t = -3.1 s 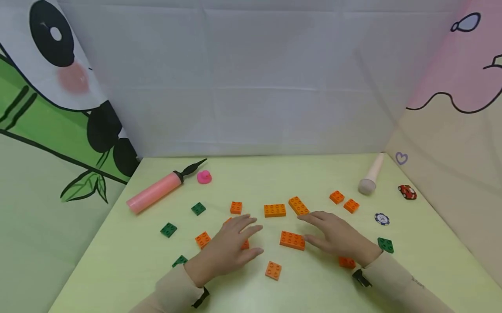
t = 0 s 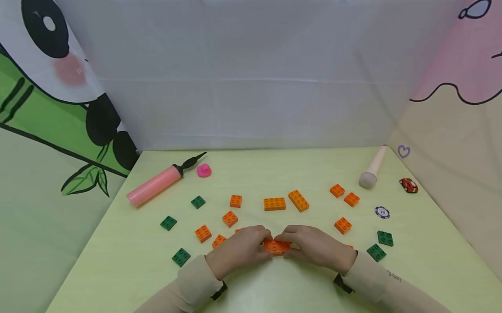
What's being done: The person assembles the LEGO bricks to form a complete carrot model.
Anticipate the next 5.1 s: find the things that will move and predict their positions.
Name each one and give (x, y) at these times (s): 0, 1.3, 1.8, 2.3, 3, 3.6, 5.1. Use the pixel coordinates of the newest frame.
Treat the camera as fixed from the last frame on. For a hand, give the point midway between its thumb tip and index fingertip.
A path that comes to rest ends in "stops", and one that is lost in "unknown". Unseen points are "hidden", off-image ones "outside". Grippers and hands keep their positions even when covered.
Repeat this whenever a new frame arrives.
long light orange brick: (298, 200) (297, 199) (299, 201) (298, 227) (292, 240) stops
left hand: (265, 250) (269, 243) (268, 243) (268, 243) (268, 243) (268, 244) (266, 204)
right hand: (272, 248) (288, 200) (290, 201) (291, 228) (286, 240) stops

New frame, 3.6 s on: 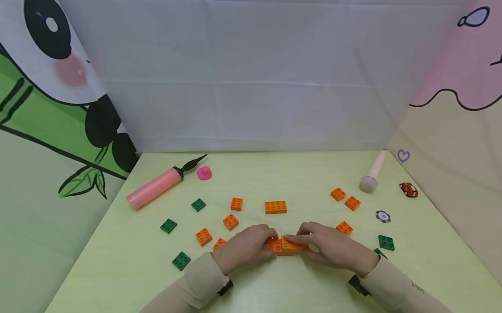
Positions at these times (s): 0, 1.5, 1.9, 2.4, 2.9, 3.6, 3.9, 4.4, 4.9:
long light orange brick: (275, 207) (277, 208) (271, 217) (265, 245) (268, 242) stops
left hand: (269, 248) (267, 207) (265, 217) (260, 244) stops
right hand: (286, 244) (286, 244) (285, 245) (286, 243) (286, 243) (285, 242) (287, 241) (329, 243) (335, 255)

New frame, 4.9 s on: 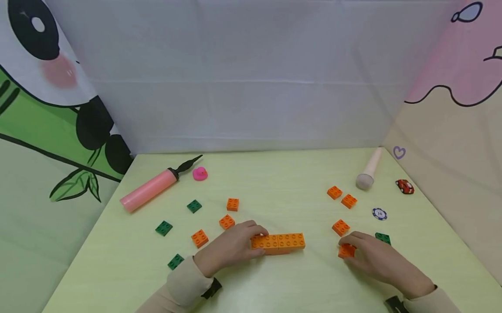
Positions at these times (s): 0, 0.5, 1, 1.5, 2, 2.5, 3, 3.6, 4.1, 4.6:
orange square brick: (347, 250) (316, 235) (299, 237) stops
orange square brick: (340, 228) (340, 228) (340, 228) (340, 228) (340, 228) (340, 228) (340, 228) (341, 228) (338, 227) (313, 222)
right hand: (332, 254) (306, 238) (290, 238) (289, 237) (289, 237) (289, 238) (310, 225) (333, 229) (328, 230) (305, 223)

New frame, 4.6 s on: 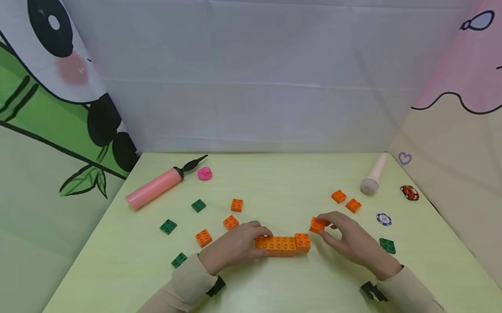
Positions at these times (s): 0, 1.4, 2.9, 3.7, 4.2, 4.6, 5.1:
orange square brick: (318, 225) (288, 240) stops
orange square brick: hidden hidden (221, 245) (233, 236) (268, 239) (274, 238) (274, 239)
left hand: (264, 245) (264, 246) (226, 242) (235, 238) (268, 240) stops
right hand: (310, 226) (281, 242) (292, 242) stops

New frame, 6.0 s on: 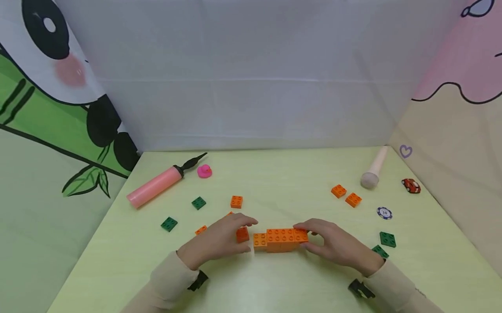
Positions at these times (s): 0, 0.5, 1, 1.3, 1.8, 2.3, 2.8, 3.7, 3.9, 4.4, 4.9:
orange square brick: (242, 234) (243, 234) (243, 231) (251, 232) (258, 235) stops
orange square brick: (353, 199) (353, 199) (353, 199) (353, 199) (353, 199) (353, 199) (353, 199) (352, 198) (352, 197) (318, 212) (296, 231)
green square plate: (380, 251) (380, 251) (380, 251) (380, 251) (380, 251) (380, 251) (380, 251) (380, 251) (380, 251) (360, 275) (358, 276)
left hand: (248, 234) (239, 234) (241, 231) (249, 231) (257, 236) stops
right hand: (290, 236) (289, 236) (290, 235) (289, 235) (289, 235) (289, 235) (291, 232) (342, 198) (338, 197) (304, 212) (283, 234)

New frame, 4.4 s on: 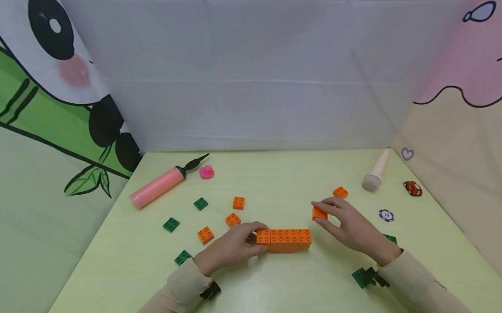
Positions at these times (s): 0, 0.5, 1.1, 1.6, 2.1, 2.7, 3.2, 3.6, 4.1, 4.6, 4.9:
orange square brick: (320, 214) (298, 233) stops
orange square brick: (340, 192) (340, 192) (340, 192) (340, 192) (340, 192) (340, 192) (337, 193) (314, 200) (288, 232) stops
right hand: (307, 214) (286, 235) (285, 236) (285, 236) (298, 209) (327, 187) (327, 192) (303, 201) (276, 233) stops

